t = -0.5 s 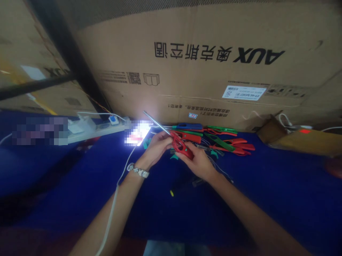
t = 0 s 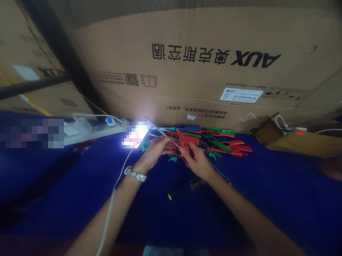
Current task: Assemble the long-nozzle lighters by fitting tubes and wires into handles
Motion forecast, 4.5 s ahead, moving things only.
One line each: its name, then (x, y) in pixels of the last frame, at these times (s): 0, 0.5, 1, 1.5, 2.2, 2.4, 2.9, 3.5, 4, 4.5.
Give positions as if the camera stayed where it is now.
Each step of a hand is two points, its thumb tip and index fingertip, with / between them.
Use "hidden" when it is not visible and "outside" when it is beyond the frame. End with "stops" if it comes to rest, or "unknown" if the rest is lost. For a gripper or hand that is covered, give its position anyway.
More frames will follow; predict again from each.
red lighter body with long metal nozzle: (172, 144) (165, 146) (160, 144) (158, 150) (168, 155) (168, 155) (169, 157) (168, 157) (167, 161) (168, 162)
small green plastic trigger: (173, 159) (173, 159) (173, 159) (174, 160) (176, 149) (176, 146) (178, 151) (176, 147) (168, 152) (167, 154)
left hand: (174, 139)/(174, 141) (163, 138)/(161, 139) (156, 134)/(153, 133) (158, 132)/(156, 126) (159, 131)/(173, 134) (172, 143)/(172, 133) (180, 149)/(177, 137) (176, 145)/(177, 135) (155, 132)/(171, 133) (158, 133)/(172, 133)
right hand: (179, 149)/(179, 148) (182, 146)/(184, 139) (180, 157)/(180, 153) (171, 162)/(171, 160) (169, 139)/(168, 139) (173, 136)/(173, 136) (177, 140)/(177, 139) (176, 142)/(177, 142) (169, 146)/(171, 143) (171, 146)/(171, 149)

